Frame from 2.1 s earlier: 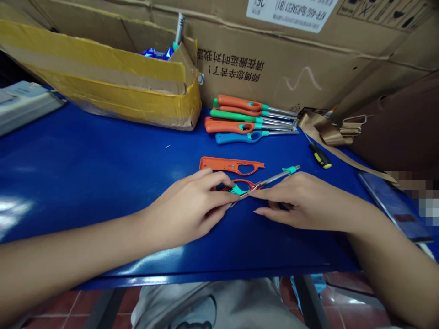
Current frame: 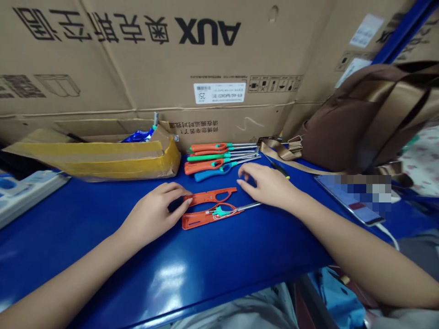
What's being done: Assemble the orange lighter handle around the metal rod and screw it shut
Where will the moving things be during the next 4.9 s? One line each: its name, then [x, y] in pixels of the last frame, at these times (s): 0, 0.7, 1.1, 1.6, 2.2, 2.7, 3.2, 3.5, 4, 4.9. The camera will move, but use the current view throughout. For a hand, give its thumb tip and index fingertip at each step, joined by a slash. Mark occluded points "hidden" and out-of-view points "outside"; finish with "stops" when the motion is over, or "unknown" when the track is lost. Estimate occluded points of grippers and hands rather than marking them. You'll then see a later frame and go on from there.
small clear gas tank: hidden hidden hidden hidden hidden hidden [210, 205] [194, 200] [192, 204] [196, 213]
left hand: [192, 200]/[194, 199] [198, 207]/[199, 205] [195, 207]/[202, 202] [138, 155]/[143, 143] [185, 192]/[188, 182] [191, 200]/[195, 193] [209, 217]/[215, 205] [204, 208]/[202, 204] [202, 202]/[200, 196] [208, 215]/[211, 211]
right hand: [241, 181]/[241, 180] [256, 177]/[259, 171] [254, 178]/[256, 172] [304, 125]/[301, 117] [259, 149]/[261, 148] [257, 143]/[263, 139] [199, 220]/[206, 213] [217, 212]/[220, 208] [222, 213]/[222, 210] [211, 214]/[218, 214]

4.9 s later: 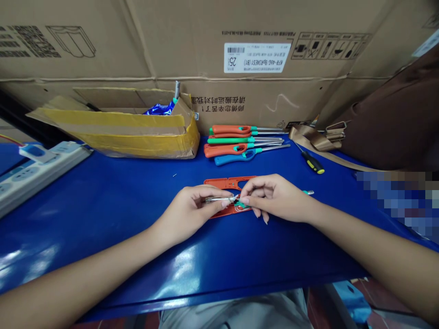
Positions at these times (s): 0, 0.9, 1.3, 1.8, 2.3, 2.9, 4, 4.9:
small clear gas tank: [219, 199] [220, 201] [219, 201] [219, 202] [220, 203] [220, 203] [220, 201] [215, 208]
left hand: [233, 203]/[236, 199] [233, 206]/[237, 200] [234, 205]/[236, 200] [234, 207]/[239, 201] [234, 207]/[238, 201] [234, 206]/[240, 200] [233, 204]/[239, 197] [224, 211]/[231, 201]
right hand: [237, 203]/[241, 203] [236, 204]/[241, 204] [235, 204]/[241, 204] [235, 204]/[241, 204] [235, 202]/[243, 205] [236, 205]/[242, 206] [238, 201]/[241, 205] [246, 202]/[236, 194]

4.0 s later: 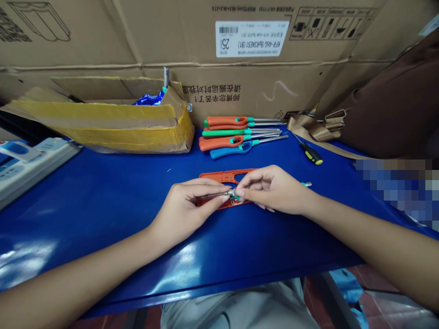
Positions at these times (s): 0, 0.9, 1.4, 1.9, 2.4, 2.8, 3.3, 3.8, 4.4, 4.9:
orange handle cover half: [226, 175] [226, 175] [226, 175] [226, 175] [226, 175] [226, 175] [226, 175] [227, 176] [235, 174] [231, 172]
small clear gas tank: [215, 195] [211, 202] [213, 202] [217, 204] [219, 204] [221, 202] [223, 202] [219, 202] [225, 203] [217, 205]
left hand: [229, 198]/[235, 191] [219, 205]/[227, 194] [223, 205]/[224, 204] [216, 203]/[220, 206] [216, 208]/[222, 204] [224, 203]/[227, 202] [223, 204]/[226, 203] [218, 205]/[220, 201] [221, 202]/[232, 195] [208, 181]/[216, 173]
right hand: [234, 195]/[237, 198] [243, 196]/[232, 187] [233, 201]/[230, 194] [235, 196]/[233, 196] [235, 195]/[233, 196] [236, 193]/[234, 195] [236, 194]/[234, 196] [246, 174]/[243, 177] [257, 178]/[250, 180] [251, 174]/[252, 174]

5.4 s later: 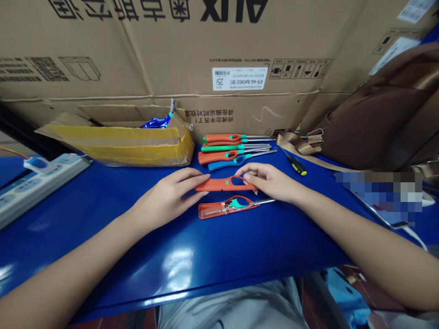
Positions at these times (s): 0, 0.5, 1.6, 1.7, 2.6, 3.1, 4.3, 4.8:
orange lighter body with metal rod: [235, 206] [233, 210] [228, 207] [228, 206] [230, 196] [230, 205] [232, 197] [236, 200]
orange handle cover half: [225, 185] [227, 204] [224, 203] [224, 203] [222, 195] [223, 202] [226, 196] [228, 199]
left hand: [204, 192]/[211, 177] [209, 217]/[215, 205] [216, 213]/[209, 208] [218, 212]/[209, 210] [215, 188]/[211, 206] [219, 215]/[225, 203] [212, 204]/[217, 197] [206, 207]/[214, 197]
right hand: [241, 176]/[236, 178] [239, 211]/[232, 199] [238, 209]/[232, 201] [236, 208]/[231, 202] [240, 196]/[230, 186] [237, 211]/[227, 201] [249, 199]/[250, 196] [280, 160]/[291, 149]

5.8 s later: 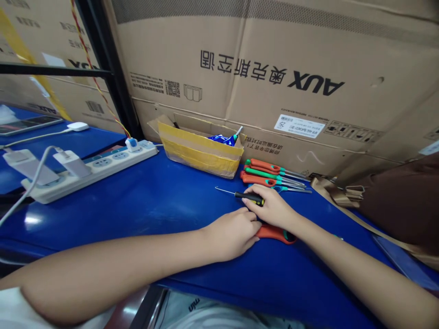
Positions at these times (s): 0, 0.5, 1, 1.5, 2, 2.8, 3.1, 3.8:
orange lighter body with metal rod: [278, 234] [290, 232] [293, 233] stops
orange handle cover half: [273, 233] [282, 230] [288, 232] stops
black and yellow screwdriver: [247, 196] [310, 184] [312, 201] [311, 202] [311, 204] [324, 206] [362, 208] [355, 201]
left hand: [259, 239]/[261, 233] [267, 241]/[274, 229] [271, 224]/[269, 215] [270, 229]/[268, 231] [269, 232]/[268, 234] [271, 239]/[269, 241] [274, 249]/[272, 253] [276, 241]/[280, 224]
right hand: [244, 200]/[244, 200] [309, 180]/[305, 183] [307, 189]/[303, 193] [308, 191]/[303, 194] [305, 194]/[304, 195] [307, 202]/[304, 198] [298, 217]/[290, 191] [319, 202]/[325, 173]

